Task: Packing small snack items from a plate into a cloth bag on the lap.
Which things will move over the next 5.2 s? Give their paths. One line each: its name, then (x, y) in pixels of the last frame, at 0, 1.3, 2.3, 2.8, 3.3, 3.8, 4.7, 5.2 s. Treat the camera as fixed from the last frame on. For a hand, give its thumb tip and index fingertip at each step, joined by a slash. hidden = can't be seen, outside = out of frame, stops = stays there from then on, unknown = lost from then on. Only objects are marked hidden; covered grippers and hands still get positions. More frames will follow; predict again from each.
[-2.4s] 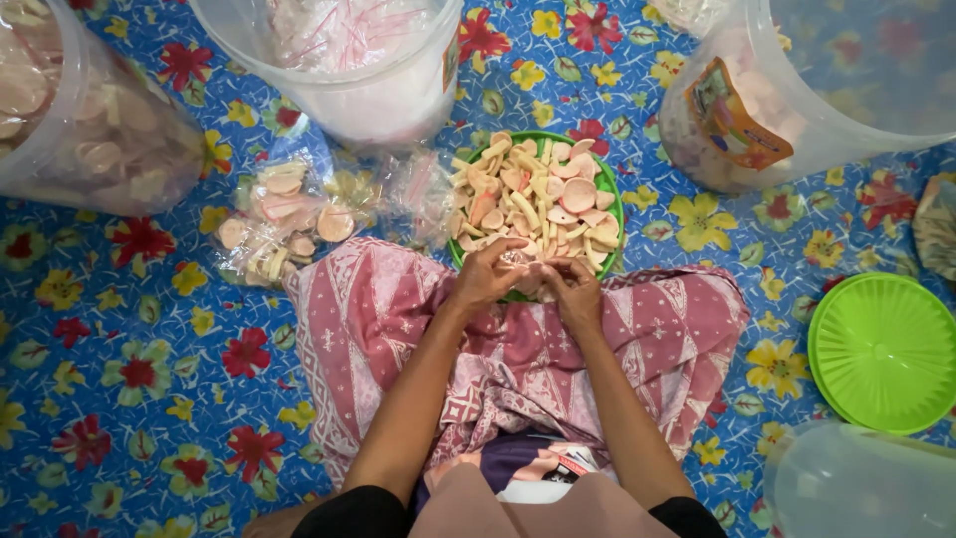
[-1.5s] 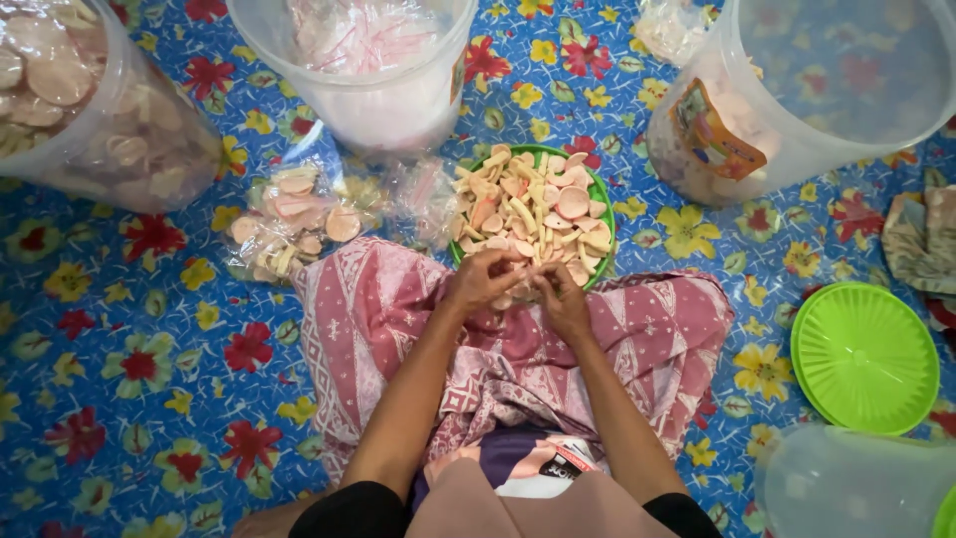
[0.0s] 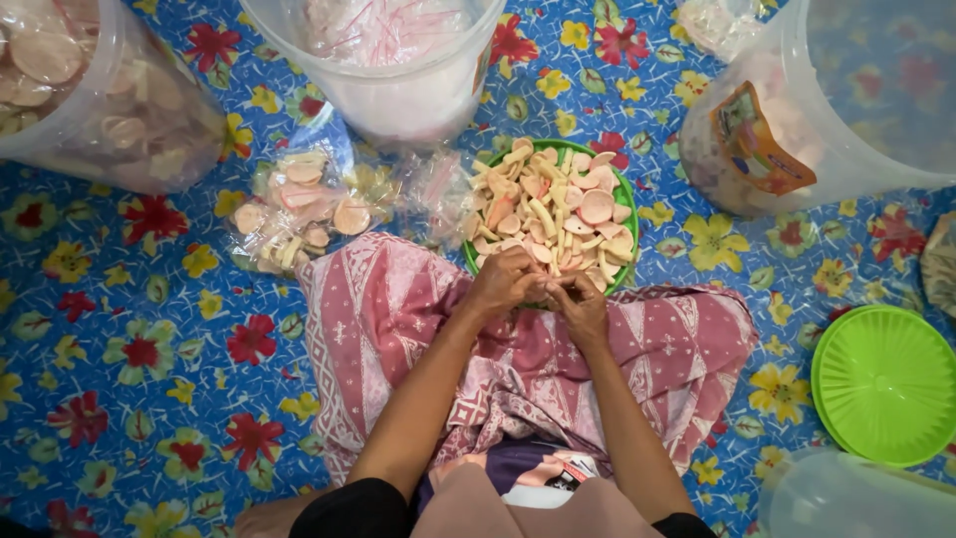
small clear plastic snack bag: (544, 287) (308, 213) (309, 202) stops
small clear plastic zip bag: hidden hidden hidden (407, 191) (417, 205) (526, 275) (522, 269) (536, 264)
left hand: (540, 278)/(538, 275) (325, 227)/(317, 228) (376, 200)/(372, 194) (384, 200)/(375, 185) (399, 199)/(398, 190) (503, 261)/(504, 254) (502, 244)/(503, 245) (516, 257)/(509, 247)
right hand: (542, 287)/(547, 283) (561, 282)/(561, 272) (550, 280)/(552, 270) (549, 280)/(551, 270) (551, 283)/(552, 271) (565, 283)/(555, 273) (547, 290)/(551, 285) (564, 277)/(568, 279)

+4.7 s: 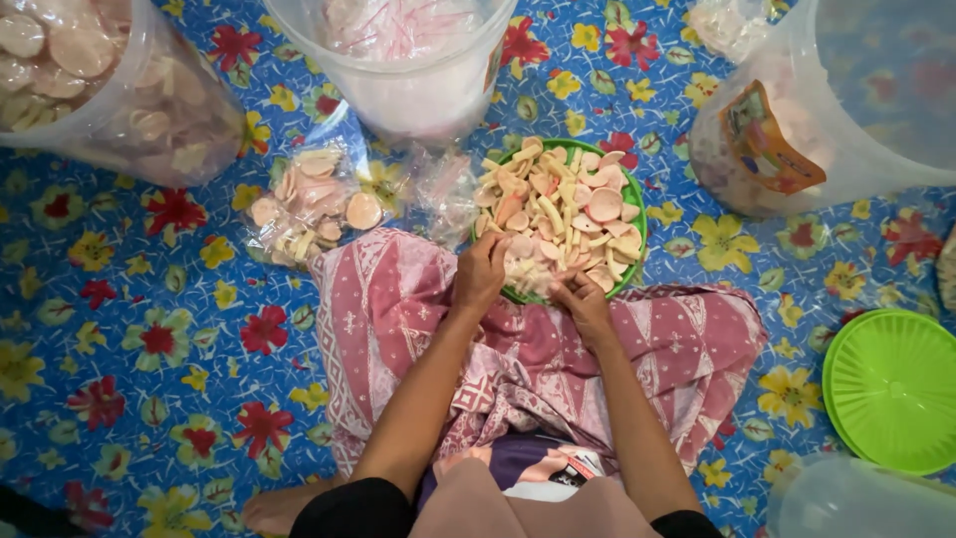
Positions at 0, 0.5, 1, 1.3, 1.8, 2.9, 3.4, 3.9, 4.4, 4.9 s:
small clear plastic zip bag: (529, 265) (543, 259) (540, 258) (535, 254) (529, 277) (536, 271) (544, 284) (544, 294) (544, 289) (534, 262)
left hand: (509, 239)/(510, 240) (523, 251)/(516, 242) (504, 251)/(501, 232) (498, 248)/(498, 226) (531, 275)/(525, 233) (511, 249)/(505, 232) (537, 279)/(537, 269) (545, 291)/(541, 287) (544, 281)/(535, 279) (511, 255)/(511, 227)
right hand: (554, 286)/(557, 281) (571, 274)/(575, 276) (569, 276)/(573, 276) (570, 280)/(580, 269) (537, 274)/(534, 261) (571, 271)/(576, 264) (556, 283)/(558, 277) (542, 293)/(546, 288) (553, 292)/(547, 290) (557, 285)/(564, 272)

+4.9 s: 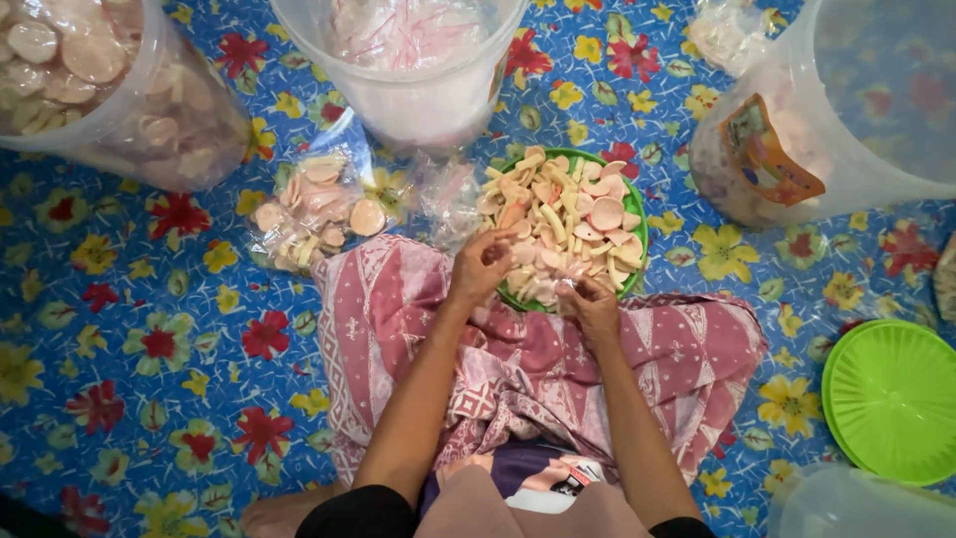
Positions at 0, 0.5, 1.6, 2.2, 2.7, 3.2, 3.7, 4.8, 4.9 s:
small clear plastic zip bag: (538, 267) (545, 276) (538, 275) (541, 268) (552, 276) (547, 277) (550, 283) (546, 267) (544, 266)
round pink cracker: (605, 214) (605, 214) (605, 216) (583, 254) (566, 269) (547, 276) (545, 282) (553, 263) (547, 267)
left hand: (514, 260)/(515, 232) (538, 285)/(536, 252) (525, 267)/(520, 248) (528, 262)/(525, 246) (532, 268)/(532, 254) (535, 280)/(540, 257) (541, 294)/(551, 263) (515, 257)/(517, 241) (511, 251)/(510, 230)
right hand: (560, 291)/(567, 278) (558, 291)/(559, 278) (606, 229)/(611, 202) (590, 256)/(599, 245) (577, 271)/(584, 259) (567, 286)/(573, 273) (563, 287)/(571, 278) (572, 276)/(597, 256) (570, 278)/(595, 256)

